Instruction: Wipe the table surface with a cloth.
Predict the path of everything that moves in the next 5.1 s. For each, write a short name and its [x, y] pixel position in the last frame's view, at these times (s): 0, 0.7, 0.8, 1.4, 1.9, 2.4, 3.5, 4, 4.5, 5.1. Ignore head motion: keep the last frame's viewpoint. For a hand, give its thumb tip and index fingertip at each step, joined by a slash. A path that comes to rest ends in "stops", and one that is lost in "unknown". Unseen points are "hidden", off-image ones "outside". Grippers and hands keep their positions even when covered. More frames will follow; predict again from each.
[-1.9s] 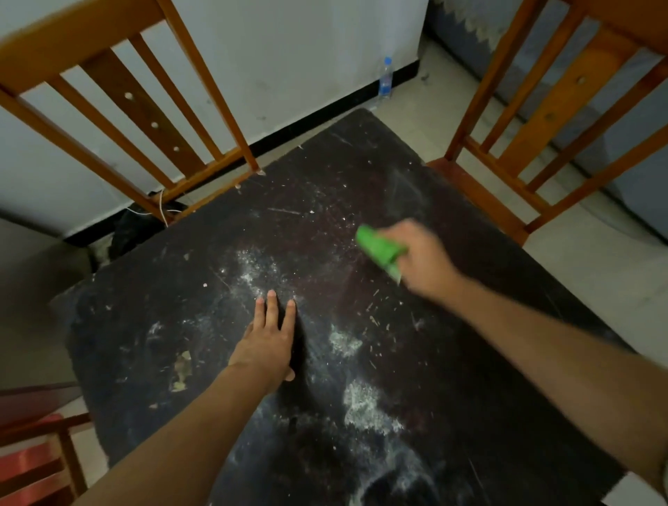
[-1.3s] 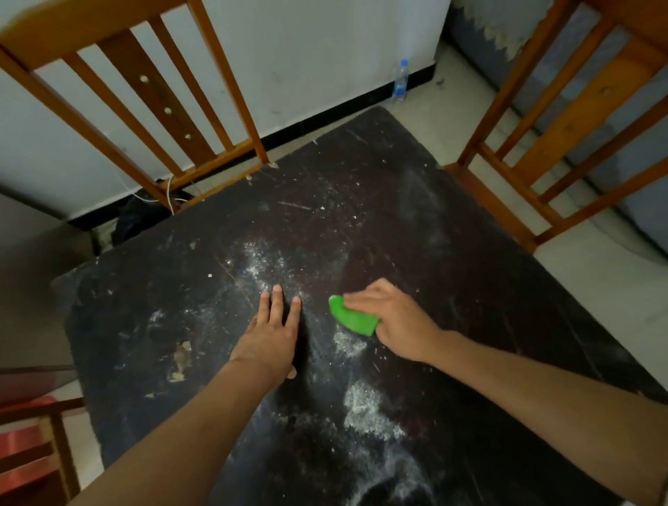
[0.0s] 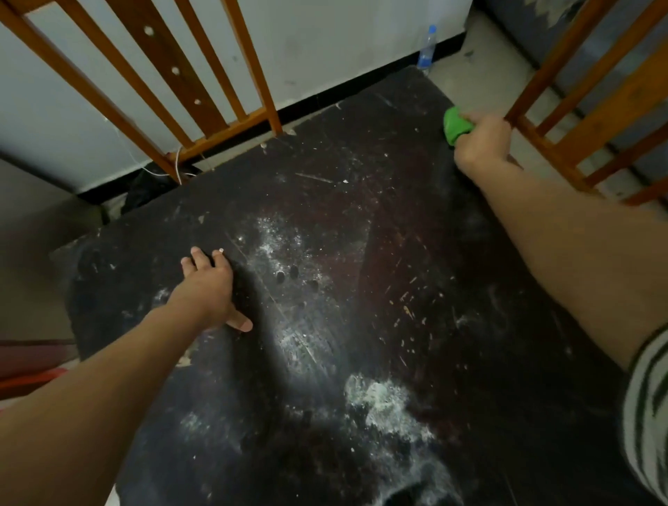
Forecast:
green cloth: [456, 125] [439, 90] [420, 97] [388, 100] [330, 309] [348, 322] [293, 254] [252, 251] [253, 147] [253, 335]
left hand: [249, 327]/[211, 247] [253, 326]/[214, 247] [252, 326]/[214, 248] [252, 325]/[213, 247] [252, 326]/[212, 247] [250, 326]/[211, 247] [210, 387]/[166, 300] [208, 386]/[166, 300] [207, 387]/[165, 301] [172, 423]/[122, 332]
right hand: [462, 132]/[461, 117] [443, 100]/[449, 88] [420, 102]/[425, 92] [382, 107]/[382, 99] [362, 298]/[316, 297] [376, 330]/[343, 304] [311, 256]/[286, 242] [276, 249]/[247, 240] [252, 154]/[246, 138] [270, 330]/[239, 332]

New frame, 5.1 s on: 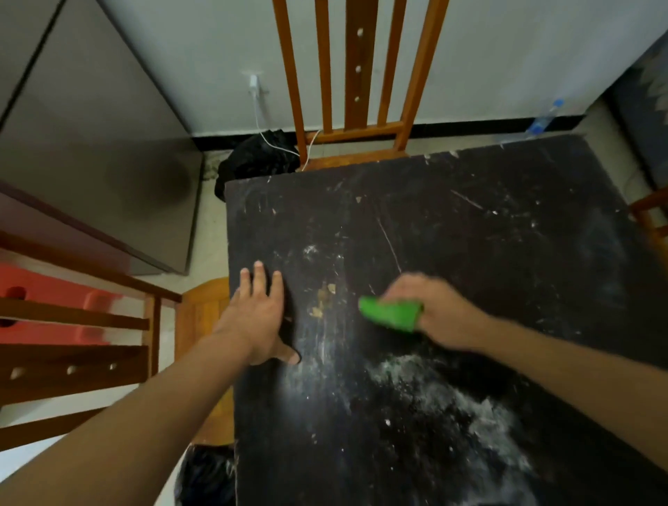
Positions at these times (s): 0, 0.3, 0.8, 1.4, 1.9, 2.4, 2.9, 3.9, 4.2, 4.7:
green cloth: [389, 313] [392, 158] [340, 299] [342, 353] [339, 168] [337, 365] [257, 167] [320, 345] [317, 353] [306, 425]
left hand: [300, 360]/[277, 268] [286, 366]/[264, 276] [284, 365]/[263, 275] [290, 365]/[258, 276] [281, 376]/[235, 324] [282, 376]/[233, 324] [280, 374]/[226, 322] [282, 377]/[227, 323] [271, 495]/[256, 450] outside/[259, 482]
right hand: [405, 315]/[379, 305] [395, 166]/[393, 154] [352, 296]/[330, 293] [362, 353]/[334, 339] [346, 171]/[341, 156] [352, 357]/[322, 358] [268, 169]/[261, 161] [345, 345]/[316, 339] [339, 349]/[316, 346] [323, 428]/[297, 420]

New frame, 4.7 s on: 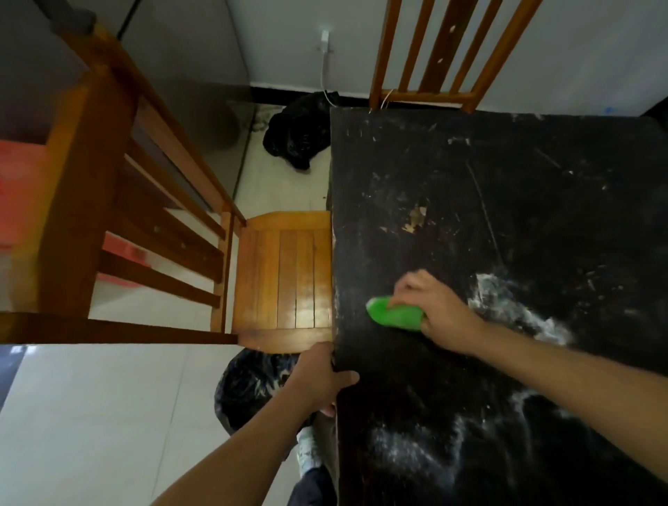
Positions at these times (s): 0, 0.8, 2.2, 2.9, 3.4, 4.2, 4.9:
green cloth: [396, 314] [402, 383] [434, 292] [566, 247] [537, 340] [605, 374] outside
left hand: [354, 376]/[346, 358] [333, 364]/[334, 349] [362, 288]/[322, 287] [425, 331]/[401, 248] stops
right hand: [410, 318]/[390, 308] [394, 383]/[392, 376] [432, 290]/[431, 279] [567, 246]/[563, 246] [540, 348]/[536, 329] [607, 384]/[608, 364] outside

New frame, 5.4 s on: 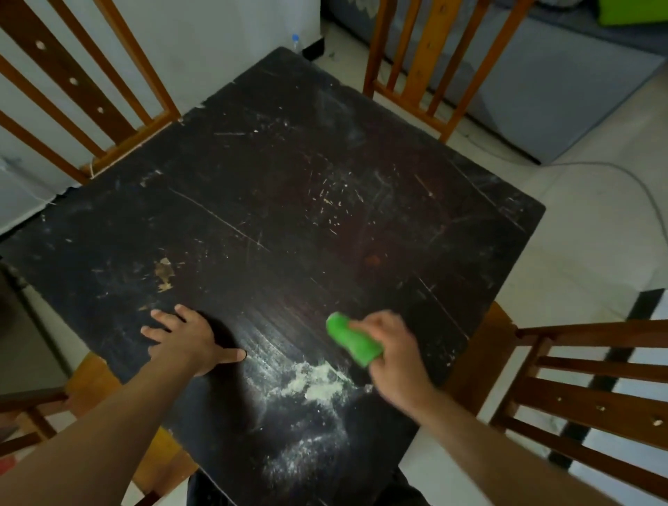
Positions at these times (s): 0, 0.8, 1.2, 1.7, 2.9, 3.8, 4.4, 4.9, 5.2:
green cloth: [354, 339] [390, 162] [338, 283] [342, 149] [435, 287] [388, 330] [372, 292] [367, 250] [290, 340]
left hand: [245, 352]/[176, 304] [276, 329]/[225, 267] [277, 327]/[224, 266] [277, 329]/[223, 268] [239, 383]/[213, 305] [227, 397]/[211, 312] stops
right hand: [361, 352]/[349, 321] [391, 168]/[389, 161] [353, 294]/[328, 272] [344, 154]/[346, 144] [437, 293]/[436, 278] [396, 348]/[403, 316] [386, 312]/[379, 282] [374, 259]/[368, 238] [312, 350]/[289, 321]

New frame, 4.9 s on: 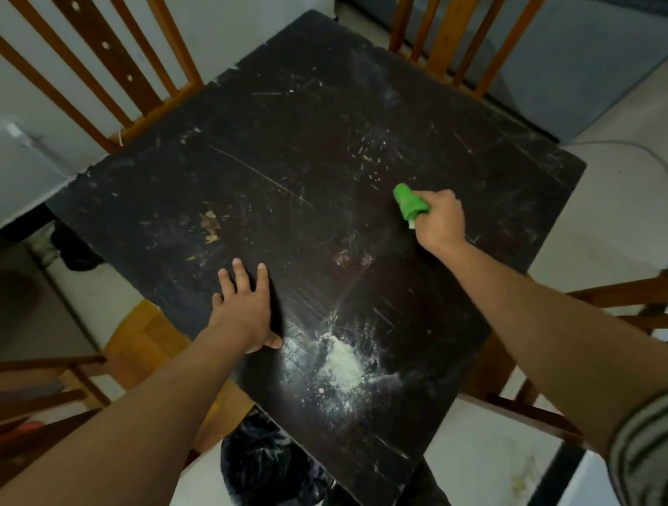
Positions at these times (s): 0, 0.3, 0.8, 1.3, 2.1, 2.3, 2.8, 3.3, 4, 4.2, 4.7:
green cloth: [410, 203] [338, 289] [339, 219] [380, 286] [365, 429] outside [304, 501] [315, 472] outside outside outside
trash bin with black liner: [271, 466] [271, 466] [271, 466] [271, 466] [271, 466] [271, 466] [271, 466] [269, 462] outside outside outside
left hand: [279, 340]/[257, 260] [280, 340]/[259, 258] [279, 389]/[246, 320] [278, 396]/[247, 322] [270, 459]/[253, 411] outside/[203, 500] outside [241, 489]/[240, 487] outside outside outside
right hand: [418, 211]/[410, 192] [361, 299]/[337, 270] [331, 221]/[333, 216] [396, 292]/[376, 276] [377, 438]/[358, 418] outside [305, 502]/[308, 500] [314, 470]/[318, 462] outside outside outside

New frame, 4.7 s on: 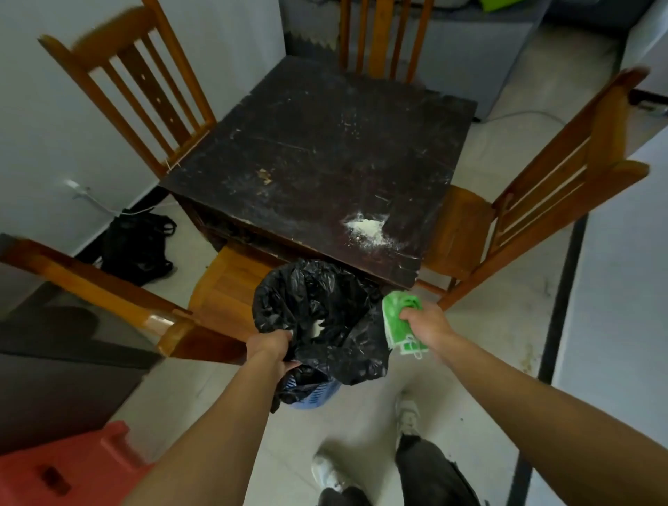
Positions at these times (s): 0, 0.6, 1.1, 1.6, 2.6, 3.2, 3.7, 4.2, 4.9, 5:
green cloth: [402, 320] [423, 202] [357, 291] [394, 206] [366, 253] [376, 192] [349, 283] [349, 205] [336, 186] [322, 217]
trash bin with black liner: [318, 323] [335, 309] [347, 298] [348, 298] [350, 297] [346, 298] [341, 296] [338, 299] [334, 303] [329, 302]
left hand: [294, 338]/[285, 339] [292, 330]/[284, 332] [316, 319]/[311, 319] [310, 321]/[305, 322] [312, 318]/[306, 319] [310, 320]/[301, 323] [302, 314]/[297, 316] [299, 318]/[292, 324] [298, 328]/[293, 334] [294, 328]/[287, 335]
right hand: [400, 314]/[401, 313] [426, 204]/[430, 195] [372, 291]/[351, 282] [406, 212]/[398, 201] [382, 257]/[360, 240] [385, 197]/[376, 185] [364, 281]/[336, 272] [362, 208]/[350, 198] [347, 193]/[345, 183] [338, 221]/[324, 210]

